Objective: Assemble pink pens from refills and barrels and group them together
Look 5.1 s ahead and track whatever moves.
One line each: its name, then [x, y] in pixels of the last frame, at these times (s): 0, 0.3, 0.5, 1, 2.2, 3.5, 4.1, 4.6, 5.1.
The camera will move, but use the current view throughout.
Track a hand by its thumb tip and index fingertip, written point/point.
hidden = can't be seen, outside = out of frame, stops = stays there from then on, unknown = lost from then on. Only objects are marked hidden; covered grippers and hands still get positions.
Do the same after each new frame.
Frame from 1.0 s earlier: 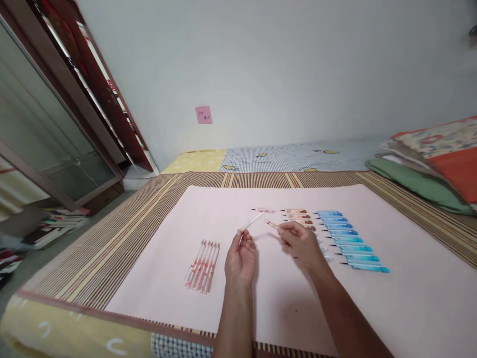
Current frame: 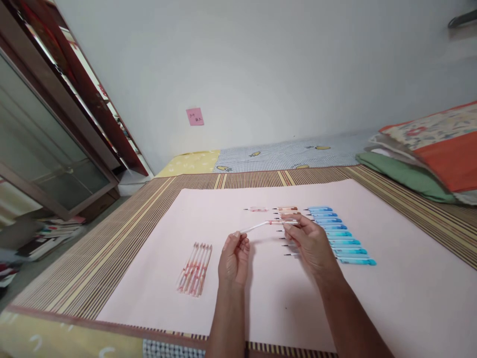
pink patterned pen barrel: [282, 222] [278, 226] [274, 228] [276, 231] [272, 230] [273, 231] [270, 231] [269, 232] [267, 228]
translucent pink pen tip section: [241, 234] [242, 235] [242, 235] [245, 237] [251, 237] [252, 237] [248, 233] stops
left hand: [239, 232]/[237, 234] [243, 232]/[240, 236] [244, 233]/[242, 236] [248, 235]/[246, 239] [252, 236]/[252, 227] [252, 234]/[250, 240] [250, 233]/[249, 234] [250, 232]/[250, 235] [244, 231]/[245, 235]
right hand: [285, 223]/[282, 217] [281, 227]/[278, 221] [279, 228]/[276, 223] [280, 233]/[277, 227] [277, 221]/[283, 236] [276, 221]/[283, 237] [276, 222]/[279, 237] [274, 223]/[279, 239] [286, 217]/[271, 227]

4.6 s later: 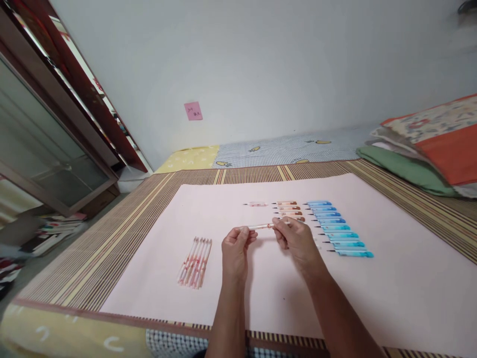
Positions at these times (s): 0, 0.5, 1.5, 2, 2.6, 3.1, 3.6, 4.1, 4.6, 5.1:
pink patterned pen barrel: [268, 226] [266, 222] [256, 239] [233, 255] [209, 270] [209, 269] [208, 268] [208, 267] [208, 263] [209, 259]
translucent pink pen tip section: [247, 229] [245, 227] [237, 226] [225, 237] [213, 248] [212, 248] [212, 247] stops
left hand: [249, 226]/[249, 229] [243, 226]/[244, 229] [242, 226]/[241, 231] [255, 229]/[255, 227] [298, 254]/[297, 253] stops
right hand: [272, 217]/[278, 232] [285, 211]/[270, 221] [257, 237]/[257, 241] unknown

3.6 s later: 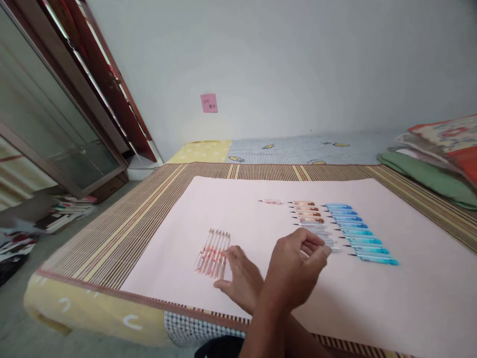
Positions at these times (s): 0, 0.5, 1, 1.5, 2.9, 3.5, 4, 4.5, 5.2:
pink patterned pen barrel: [224, 259] [224, 257] [224, 253] [224, 249] [223, 248] [224, 246] [224, 245] [223, 249] [224, 250]
left hand: [329, 249]/[328, 250] [329, 249]/[328, 249] [328, 248]/[327, 250] [330, 250]/[327, 250] [194, 244]/[196, 240] [201, 268]/[205, 254] [204, 268]/[205, 256] [201, 270]/[203, 256] [198, 271]/[201, 259]

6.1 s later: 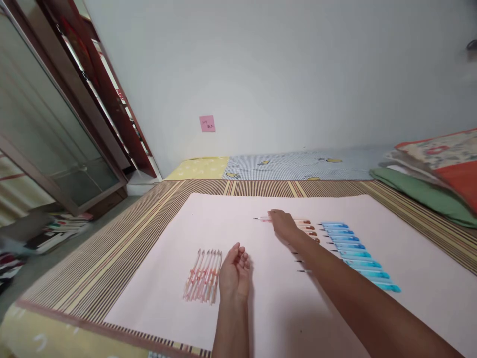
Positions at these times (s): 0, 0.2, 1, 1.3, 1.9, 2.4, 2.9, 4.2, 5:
pink patterned pen barrel: [268, 220] [267, 221] [267, 268] [270, 259] [271, 267] [271, 267] [271, 267] [271, 267] [274, 263]
white pen refill: [263, 219] [263, 219] [259, 266] [264, 253] [266, 252] [282, 238] [285, 237] [269, 244] [251, 235]
translucent pink pen tip section: hidden hidden [260, 266] [256, 250] [248, 245] [249, 242] [255, 244] [254, 246] [243, 243]
left hand: [238, 249]/[239, 245] [235, 247]/[235, 243] [237, 247]/[236, 245] [258, 245]/[254, 244] [240, 245]/[242, 246] [244, 247]/[243, 244] [251, 247]/[252, 246] [256, 245]/[253, 243] [239, 245]/[241, 246]
right hand: [277, 221]/[269, 217] [275, 223]/[270, 222] [274, 267]/[268, 271] [267, 255]/[268, 255] [281, 255]/[278, 260] [301, 234]/[297, 233] [303, 233]/[300, 234] [284, 240]/[277, 240] [279, 264]/[277, 265]

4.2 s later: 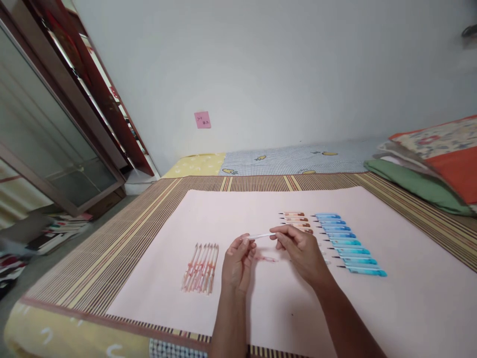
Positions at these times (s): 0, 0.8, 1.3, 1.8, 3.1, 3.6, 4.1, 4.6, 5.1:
pink patterned pen barrel: [265, 259] [268, 254] [289, 223] [287, 226] [277, 234] stops
white pen refill: [262, 236] [245, 228] [252, 231] [259, 235] [259, 240] hidden hidden hidden hidden
translucent pink pen tip section: [247, 239] [238, 236] [242, 239] [247, 242] [249, 243] stops
left hand: [250, 238]/[247, 236] [234, 239]/[236, 239] unknown
right hand: [276, 232]/[270, 232] [273, 255]/[271, 256] [295, 221]/[292, 219] [290, 225]/[289, 221] [282, 231]/[280, 227] [274, 234]/[272, 231] stops

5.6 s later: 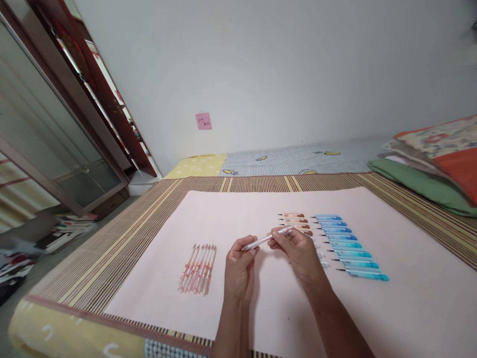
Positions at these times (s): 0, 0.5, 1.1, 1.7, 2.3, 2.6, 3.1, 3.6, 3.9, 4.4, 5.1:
pink patterned pen barrel: [272, 236] [271, 236] [269, 238] [264, 238] [259, 238] [260, 239] [262, 240] [257, 249] [251, 262] [248, 249] [265, 238]
translucent pink pen tip section: [249, 247] [249, 246] [247, 246] [241, 241] [236, 240] [236, 241] [236, 239] [232, 239] [234, 239] [232, 235] [245, 247]
left hand: [259, 248]/[250, 238] [259, 248]/[250, 238] [256, 244]/[250, 240] [244, 239]/[245, 240] [240, 238]/[239, 239] [241, 238]/[241, 237] [240, 238]/[240, 238] [235, 237]/[236, 244] [239, 238]/[235, 247] [240, 237]/[239, 240] [254, 245]/[250, 245]
right hand: [272, 231]/[272, 232] [271, 231]/[271, 232] [272, 232]/[271, 235] [261, 234]/[262, 235] [277, 226]/[255, 229] [279, 227]/[259, 227] [282, 228]/[258, 232] [276, 229]/[255, 238] [247, 258]/[253, 262] [249, 254]/[254, 257] [261, 235]/[261, 240]

